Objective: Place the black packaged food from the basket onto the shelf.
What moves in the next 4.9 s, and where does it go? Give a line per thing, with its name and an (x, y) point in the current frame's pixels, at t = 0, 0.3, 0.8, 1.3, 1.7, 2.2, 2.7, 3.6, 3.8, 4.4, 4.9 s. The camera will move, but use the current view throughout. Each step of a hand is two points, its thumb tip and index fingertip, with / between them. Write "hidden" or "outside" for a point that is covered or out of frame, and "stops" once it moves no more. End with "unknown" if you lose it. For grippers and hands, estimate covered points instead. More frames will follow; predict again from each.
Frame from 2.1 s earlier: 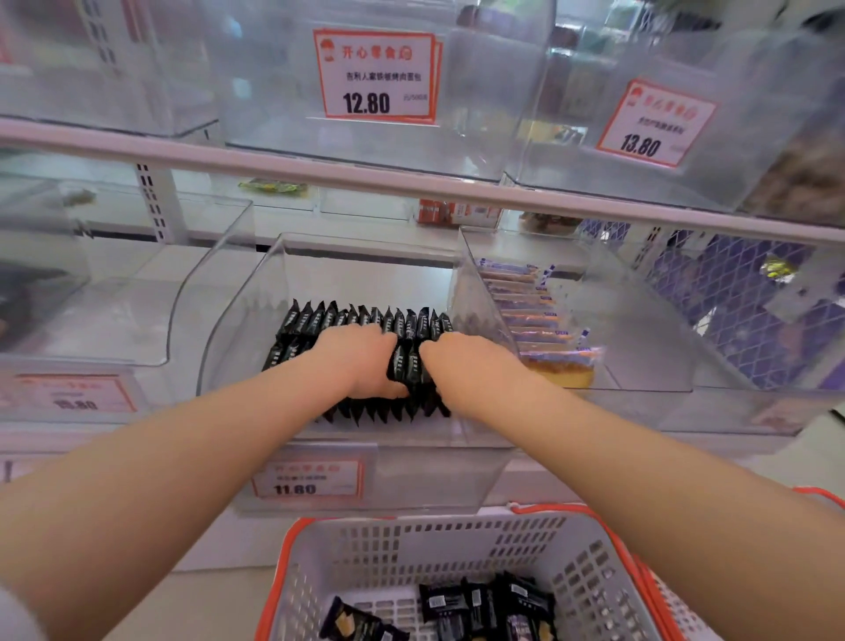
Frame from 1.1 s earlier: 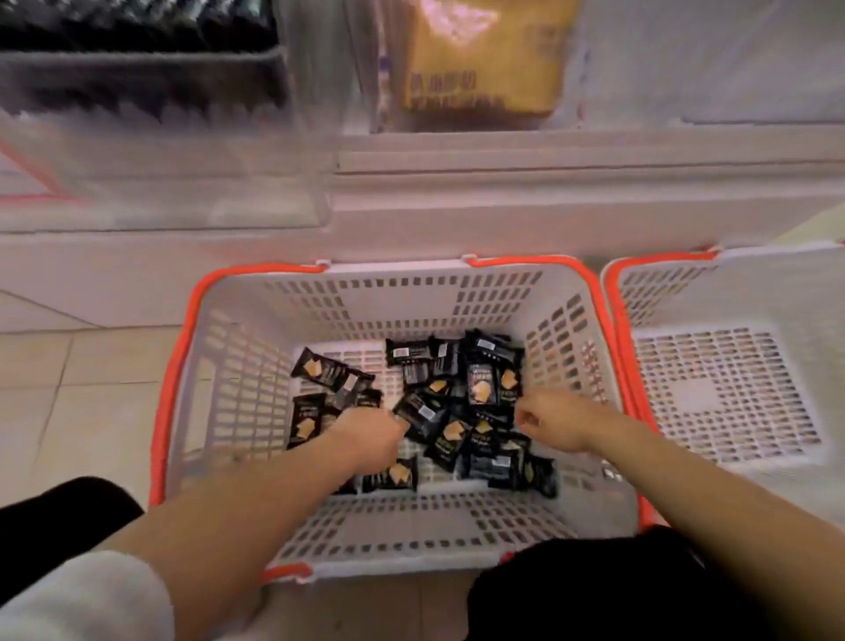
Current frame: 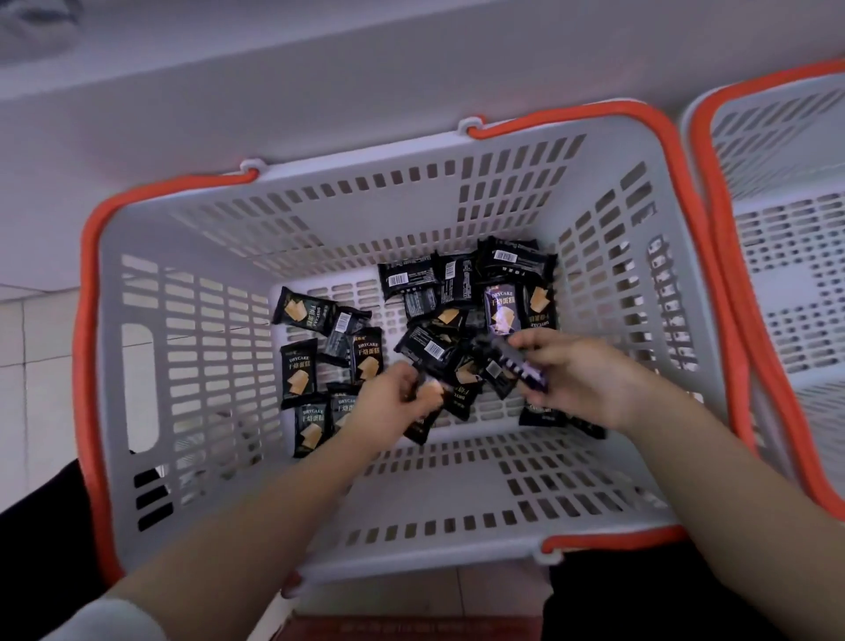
bunch of black cake packets: (512, 362) (522, 327) (488, 350) (487, 354) (491, 385) (494, 353) (496, 339) (492, 341) (505, 329) (647, 284) hidden
black cake packet: (425, 407) (430, 345) (447, 351) (468, 356) hidden hidden hidden hidden hidden hidden hidden
black cake packet: (429, 349) (429, 349) (429, 349) (429, 349) (429, 349) (428, 341) (441, 378) hidden hidden hidden hidden
black cake packet: hidden hidden hidden hidden hidden hidden hidden (442, 359) (442, 354) (259, 377) hidden
left hand: (440, 391)/(423, 382) (425, 339)/(435, 335) (437, 353)/(442, 348) (479, 370)/(474, 343) (448, 349)/(449, 351) (420, 348)/(415, 324) (440, 369)/(444, 361) (449, 369)/(426, 349) (451, 375)/(432, 344) (300, 503)/(308, 210) unknown
right hand: (520, 358)/(506, 348) (526, 293)/(492, 343) (485, 341)/(477, 340) (484, 361)/(517, 302) (483, 393)/(488, 384) (482, 363)/(489, 352) (485, 345)/(482, 325) (488, 324)/(490, 324) (500, 310)/(501, 309) (579, 197)/(534, 211) unknown

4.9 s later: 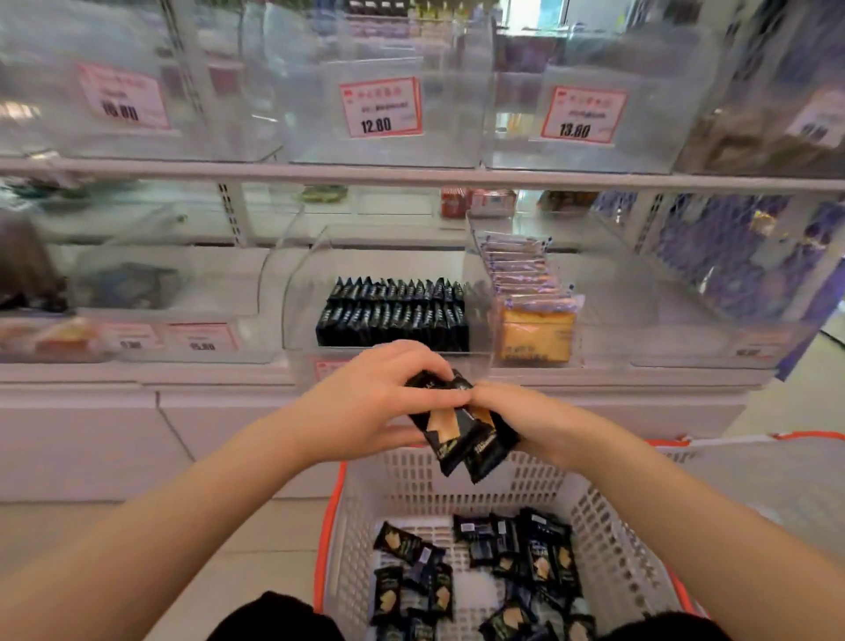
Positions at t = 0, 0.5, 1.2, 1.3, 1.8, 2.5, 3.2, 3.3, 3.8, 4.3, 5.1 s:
bunch of black cake packets: (473, 430) (403, 326) (356, 330) (358, 339) (346, 345) (343, 348) (343, 338) (343, 338) hidden hidden hidden
black cake packet: (442, 420) (393, 326) hidden hidden hidden hidden hidden hidden hidden hidden hidden
left hand: (438, 432)/(463, 393) (363, 332)/(377, 308) (340, 330)/(338, 346) (337, 334)/(336, 348) (341, 347)/(333, 340) (335, 348)/(336, 332) (469, 412)/(469, 405) (483, 455)/(488, 450) (476, 611)/(478, 602) (485, 625)/(481, 608) (507, 612)/(505, 607)
right hand: (449, 394)/(439, 415) (384, 320)/(384, 319) (326, 353)/(346, 354) (339, 345)/(353, 355) (343, 364)/(370, 364) (355, 351)/(372, 355) (505, 406)/(494, 399) (534, 444)/(526, 440) (575, 598)/(573, 599) (540, 635)/(535, 628) (539, 608)/(525, 587)

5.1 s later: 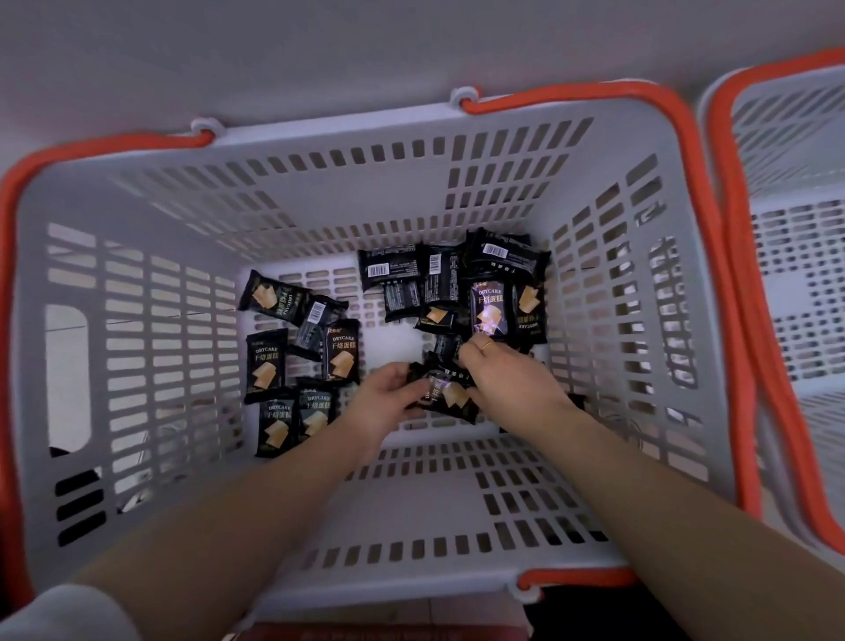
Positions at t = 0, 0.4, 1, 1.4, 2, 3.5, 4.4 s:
bunch of black cake packets: (446, 393) (441, 384) (472, 359) (539, 324) (549, 309) hidden outside
black cake packet: (488, 309) (488, 309) (488, 309) (491, 304) (465, 287) hidden hidden
left hand: (431, 382)/(431, 374) (416, 354)/(423, 368) (458, 349)/(460, 327) (489, 301)/(470, 287) (478, 301)/(459, 298) unknown
right hand: (477, 379)/(460, 352) (457, 388)/(448, 363) (453, 375)/(450, 346) (528, 313)/(531, 311) (540, 298)/(554, 285) unknown

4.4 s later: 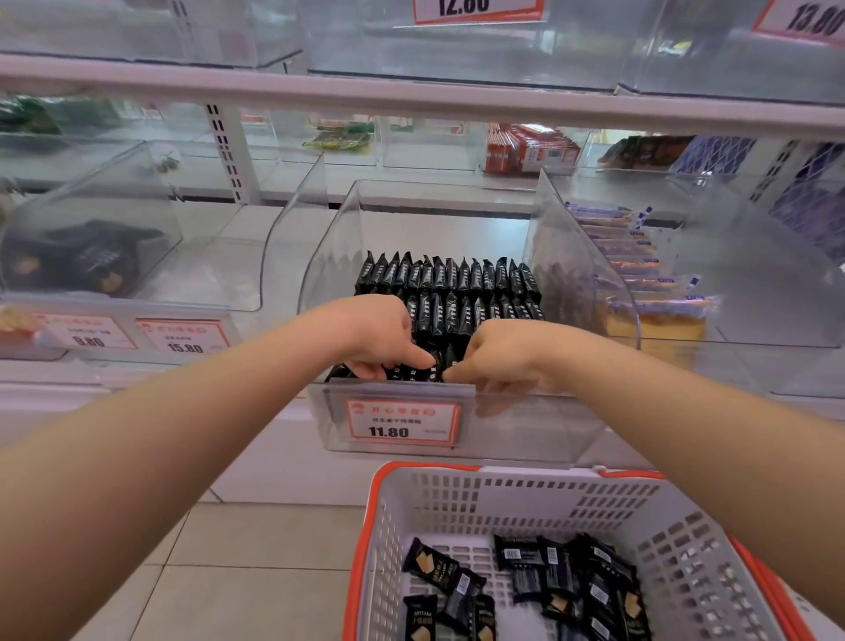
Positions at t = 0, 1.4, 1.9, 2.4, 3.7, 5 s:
bunch of black cake packets: (442, 366) (447, 390) stops
bunch of black cake packets: hidden hidden hidden outside (608, 634) (660, 518)
black cake packet: (483, 617) (483, 617) (483, 617) (495, 633) hidden hidden
black cake packet: outside outside outside outside outside (627, 569)
left hand: (432, 355)/(399, 353) (528, 600)/(513, 600) outside/(474, 615) (494, 635)/(470, 629) (568, 625)/(564, 622) (641, 594)/(653, 575)
right hand: (439, 374)/(460, 385) (641, 631)/outside (616, 635)/(603, 620) (589, 635)/(578, 622) (616, 597)/(606, 598) (697, 538)/(699, 505)

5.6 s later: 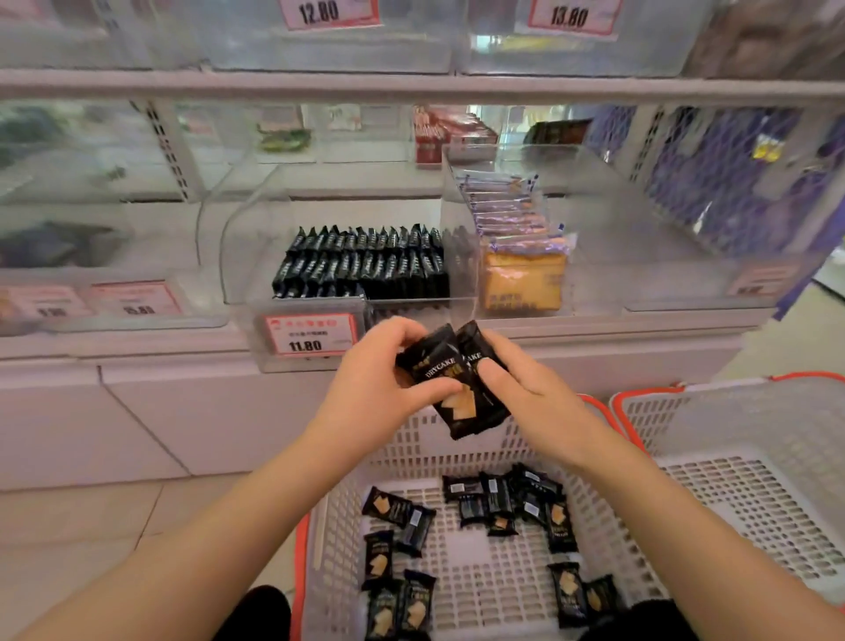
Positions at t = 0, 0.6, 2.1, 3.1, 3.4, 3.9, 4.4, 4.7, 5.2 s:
bunch of black cake packets: (473, 379) (391, 220) (385, 299) (391, 323) stops
bunch of black cake packets: hidden hidden hidden (501, 513) (501, 513) (497, 519) (498, 527) stops
black cake packet: (383, 613) (383, 613) (383, 613) (383, 613) (383, 613) (385, 595) (433, 610) (463, 585) (491, 540)
left hand: (463, 383)/(440, 347) (350, 235)/(335, 213) (369, 313)/(367, 288) (434, 513)/(427, 514) (398, 569)/(390, 561) (397, 607)/(372, 600) (439, 608)/(423, 615) (459, 578)/(445, 575) (484, 544)/(495, 534)
right hand: (471, 360)/(452, 321) (382, 221)/(411, 233) (393, 331)/(390, 287) (509, 490)/(509, 492) (514, 537)/(510, 534) (505, 532)/(484, 503) (494, 528)/(494, 523) (504, 538)/(505, 539) (499, 536)/(491, 530)

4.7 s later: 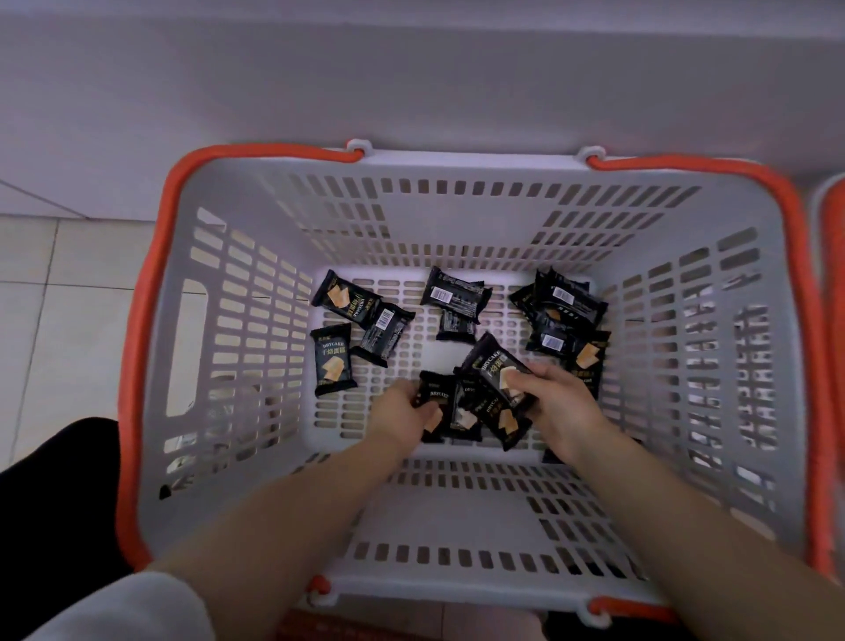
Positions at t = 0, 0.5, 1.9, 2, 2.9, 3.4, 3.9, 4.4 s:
bunch of black cake packets: (500, 371) (499, 369) (752, 323) (838, 277) hidden hidden hidden hidden
black cake packet: (434, 406) (480, 377) hidden hidden hidden hidden hidden hidden
black cake packet: (466, 407) (466, 407) (600, 283) (621, 216) hidden hidden hidden hidden
left hand: (431, 399)/(416, 387) (469, 377)/(489, 366) (593, 235)/(643, 244) (611, 140)/(632, 215) unknown
right hand: (499, 375)/(502, 371) (492, 374)/(484, 361) (703, 311)/(709, 284) (761, 270)/(770, 213) unknown

